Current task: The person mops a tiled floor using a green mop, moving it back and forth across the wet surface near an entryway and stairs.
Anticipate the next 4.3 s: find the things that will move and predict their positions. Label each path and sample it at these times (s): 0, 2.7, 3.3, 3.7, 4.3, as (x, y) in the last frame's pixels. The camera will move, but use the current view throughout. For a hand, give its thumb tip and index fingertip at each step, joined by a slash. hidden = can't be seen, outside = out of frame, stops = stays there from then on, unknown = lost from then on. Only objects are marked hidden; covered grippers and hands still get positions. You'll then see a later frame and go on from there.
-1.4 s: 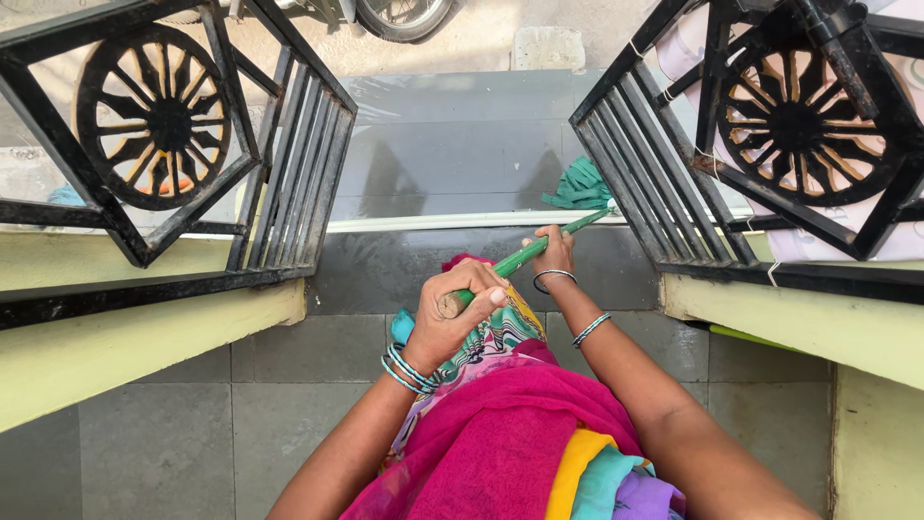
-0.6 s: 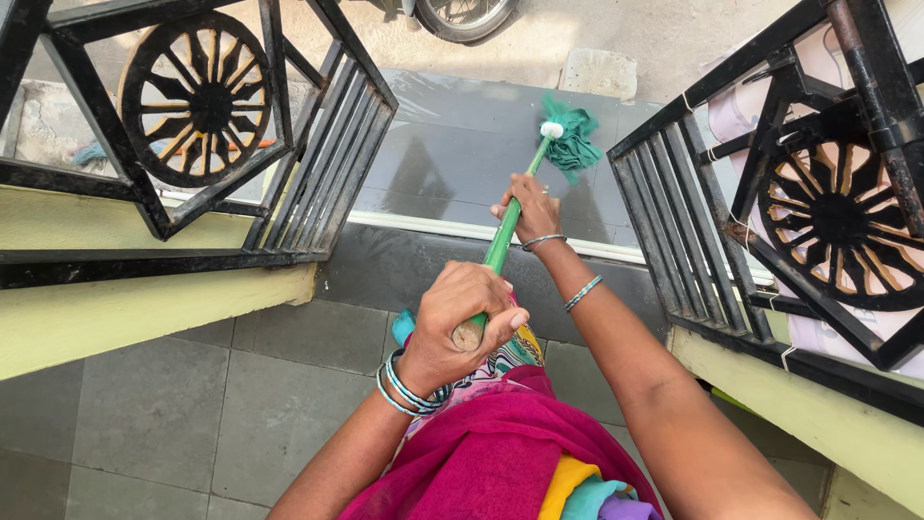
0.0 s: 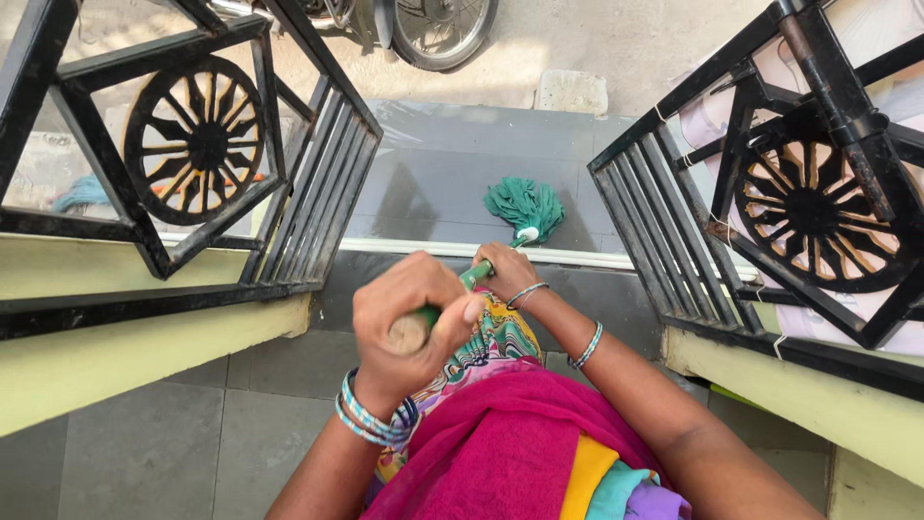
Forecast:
green mop: (487, 266) (646, 23) (482, 115) (429, 156) (522, 171)
black metal gate leaf with wheel ornament and pale cloth: (765, 209) (870, 163) (763, 281) stops
left hand: (480, 294)/(456, 308) outside/(562, 5) (326, 48)/(339, 80) (265, 145)/(279, 133) (414, 175)/(420, 161)
right hand: (475, 270)/(483, 262) (826, 82)/(889, 32) (451, 163)/(460, 146) (406, 175)/(406, 169) (507, 195)/(507, 185)

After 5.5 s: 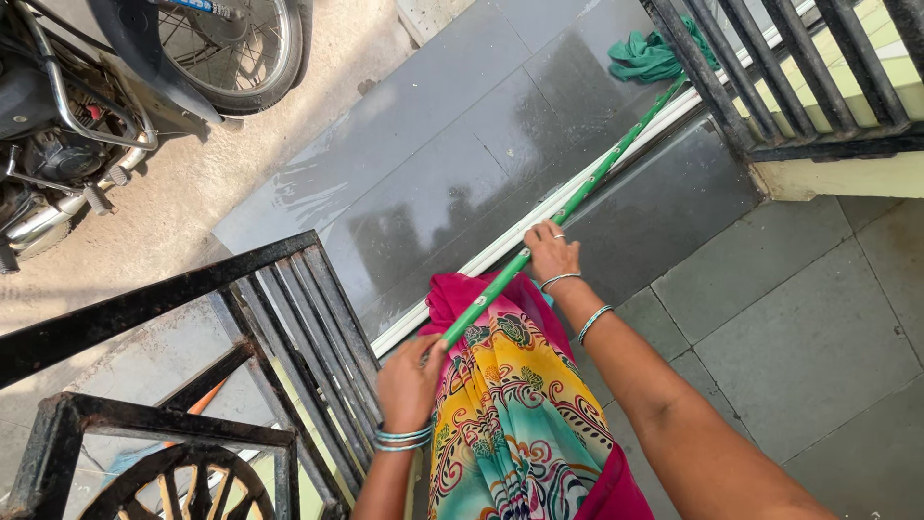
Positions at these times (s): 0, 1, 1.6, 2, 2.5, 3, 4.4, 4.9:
green mop: (563, 214) (459, 259) (510, 139) (540, 57) (576, 35) (487, 119) (500, 277) (545, 243)
left hand: (441, 342)/(434, 339) outside/(245, 504) (456, 331)/(441, 292) (476, 204)/(468, 166) (507, 180)/(501, 141) (398, 295)/(392, 247) (821, 342)/(791, 331) (805, 322)/(777, 283)
right hand: (533, 254)/(528, 239) (403, 319)/(414, 310) (483, 209)/(475, 190) (510, 129)/(502, 107) (561, 89)/(548, 75) (463, 186)/(462, 166) (545, 239)/(514, 242) (718, 235)/(674, 215)

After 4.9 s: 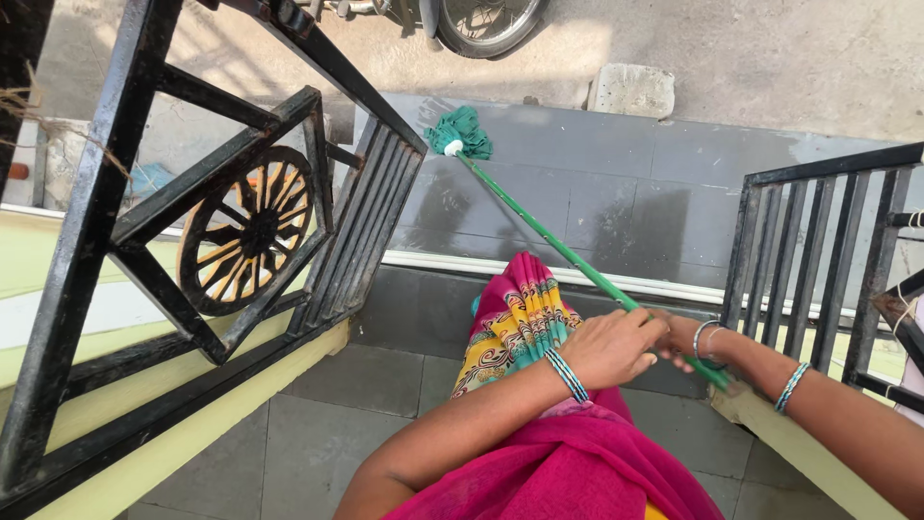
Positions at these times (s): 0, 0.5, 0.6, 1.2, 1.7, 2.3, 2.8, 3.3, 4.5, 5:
green mop: (563, 250) (563, 195) (551, 186) (480, 148) (579, 168) (488, 136) (591, 144) (661, 222) (567, 231) (545, 276)
left hand: (649, 361)/(653, 335) (674, 292)/(667, 275) (668, 281)/(654, 264) (622, 248)/(606, 239) (643, 238)/(624, 225) (608, 201)/(590, 190) (639, 224)/(624, 211) (666, 247)/(657, 232) (689, 262)/(669, 245) (637, 333)/(643, 305)
right hand: (650, 337)/(638, 313) (690, 268)/(670, 236) (679, 257)/(656, 227) (580, 203)/(551, 180) (742, 207)/(721, 180) (614, 171)/(602, 147) (751, 199)/(741, 174) (781, 330)/(776, 296) (769, 293)/(724, 252) (715, 370)/(682, 323)

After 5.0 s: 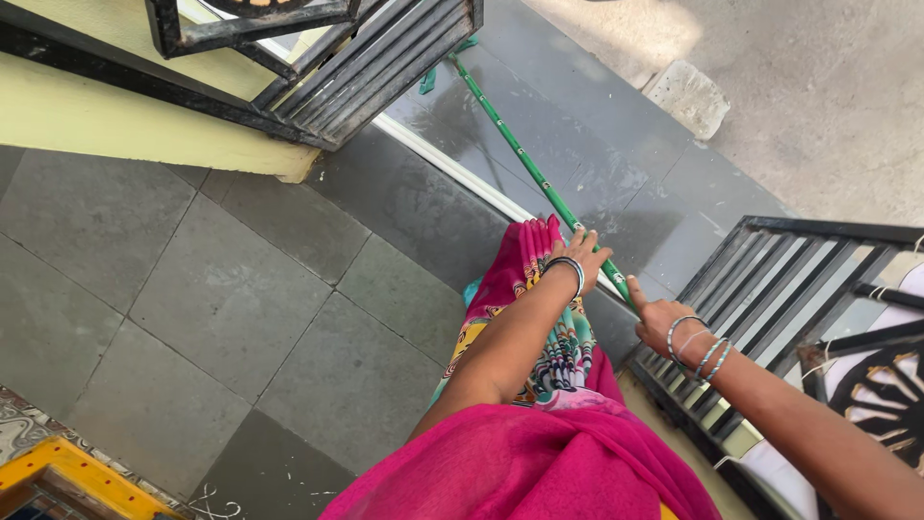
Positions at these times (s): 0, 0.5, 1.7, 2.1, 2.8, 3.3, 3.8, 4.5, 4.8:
green mop: (537, 176) (560, 262) (569, 241) (493, 203) (520, 284) (480, 213) (517, 230) (466, 392) (462, 328)
left hand: (590, 271)/(610, 250) (649, 360)/(646, 333) (620, 361)/(622, 333) (588, 345)/(580, 321) (578, 372)/(548, 339) (521, 320)/(504, 298) (554, 367)/(542, 333) (536, 499)/(542, 486) (503, 452)/(501, 449)
right hand: (643, 327)/(637, 275) (724, 419)/(696, 367) (732, 378)/(715, 335) (606, 315)/(599, 279) (585, 445)/(593, 406) (514, 324)/(522, 295) (578, 368)/(586, 339) (521, 420)/(499, 388) (477, 312)/(457, 300)

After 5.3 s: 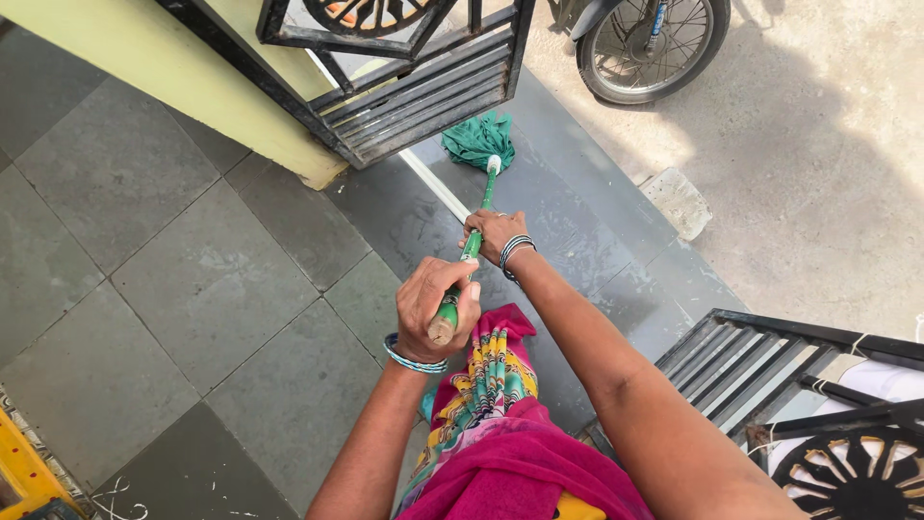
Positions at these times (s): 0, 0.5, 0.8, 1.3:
green mop: (476, 234) (546, 264) (568, 314) (444, 229)
left hand: (473, 279)/(470, 260) (514, 302)/(525, 277) (508, 337)/(517, 331) (358, 262)/(370, 257)
right hand: (461, 242)/(472, 235) (526, 270)/(542, 268) (554, 321)/(566, 314) (444, 232)/(459, 233)

